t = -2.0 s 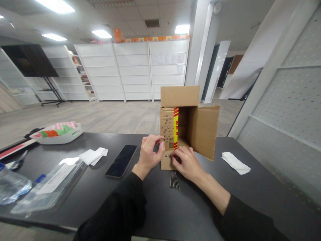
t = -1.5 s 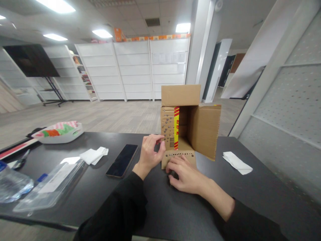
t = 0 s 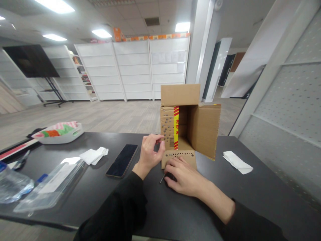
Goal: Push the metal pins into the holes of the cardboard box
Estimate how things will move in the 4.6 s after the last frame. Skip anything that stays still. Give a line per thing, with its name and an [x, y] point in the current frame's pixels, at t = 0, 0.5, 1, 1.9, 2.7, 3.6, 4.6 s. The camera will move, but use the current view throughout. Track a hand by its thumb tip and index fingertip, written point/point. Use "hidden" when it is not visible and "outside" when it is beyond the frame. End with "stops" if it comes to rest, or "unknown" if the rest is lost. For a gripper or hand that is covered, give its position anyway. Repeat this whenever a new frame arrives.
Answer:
thin metal pin: [163, 178] [162, 180] [164, 181] [168, 169] [175, 152] [171, 155] [171, 155]
right hand: [167, 178]/[167, 177] [162, 190]/[166, 180] [162, 187]/[167, 180] [168, 167]/[170, 173] [178, 150]/[176, 154] [174, 166]/[173, 168] [170, 182]/[167, 179]

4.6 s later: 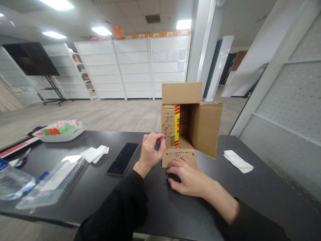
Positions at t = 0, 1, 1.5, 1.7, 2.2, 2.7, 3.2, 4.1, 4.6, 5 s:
thin metal pin: [167, 177] [166, 172] [177, 151] [178, 149] [174, 152] stops
thin metal pin: [174, 178] [174, 178] [174, 178] [174, 178] [174, 178] [174, 178] [172, 174] [165, 176] [164, 177] [165, 180]
right hand: [170, 180]/[168, 178] [166, 174]/[170, 179] [180, 149]/[177, 153] [182, 147]/[178, 150] [176, 153]/[175, 154] [177, 162]/[174, 162] [174, 177]/[171, 172] [168, 178]/[169, 175] [165, 184]/[167, 177] [164, 188]/[167, 177]

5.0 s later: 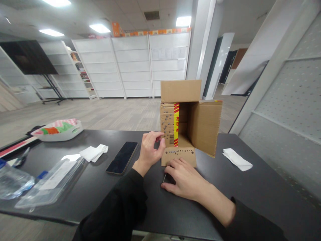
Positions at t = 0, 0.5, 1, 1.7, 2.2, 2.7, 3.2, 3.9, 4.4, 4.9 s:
thin metal pin: [164, 178] [164, 174] [172, 156] [178, 149] [174, 152] stops
right hand: [163, 187]/[166, 176] [164, 177]/[167, 176] [173, 158]/[174, 165] [181, 147]/[179, 151] [176, 153]/[176, 155] [178, 152]/[177, 153] [178, 151]/[177, 152] [177, 162]/[176, 161] [174, 173]/[173, 170] [171, 178]/[170, 173]

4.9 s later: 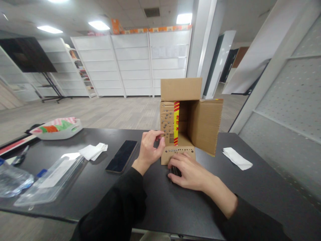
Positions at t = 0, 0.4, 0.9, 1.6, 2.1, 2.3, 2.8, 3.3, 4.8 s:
thin metal pin: [171, 173] [171, 176] [168, 173] [178, 148] [178, 148] [178, 148] [178, 148] [175, 150] [175, 150]
right hand: [170, 176]/[170, 172] [169, 188]/[169, 174] [168, 177]/[170, 174] [181, 147]/[179, 150] [182, 146]/[179, 149] [182, 146]/[180, 149] [181, 146]/[178, 149] [178, 150]/[177, 151] [179, 172]/[173, 175]

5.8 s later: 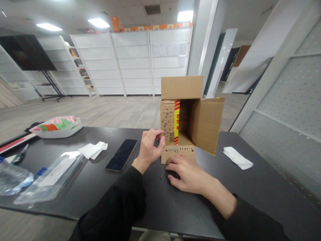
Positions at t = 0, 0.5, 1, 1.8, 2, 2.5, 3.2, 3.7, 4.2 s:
thin metal pin: [163, 174] [163, 175] [164, 172] [181, 147] [181, 147] stops
right hand: [170, 177]/[166, 174] [163, 183]/[166, 173] [164, 175]/[167, 173] [185, 145]/[185, 148] [186, 144]/[184, 147] [185, 144]/[184, 147] [182, 148]/[181, 151] [183, 149]/[181, 151] [183, 151]/[181, 152]

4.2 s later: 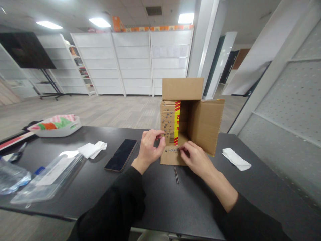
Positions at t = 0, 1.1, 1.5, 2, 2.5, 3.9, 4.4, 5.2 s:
right hand: [183, 151]/[180, 153] [181, 152]/[178, 153] [181, 152]/[178, 153] [178, 154]/[174, 154] [175, 157]/[170, 154] [179, 153]/[175, 153] [179, 154]/[177, 155] [173, 173]/[174, 172]

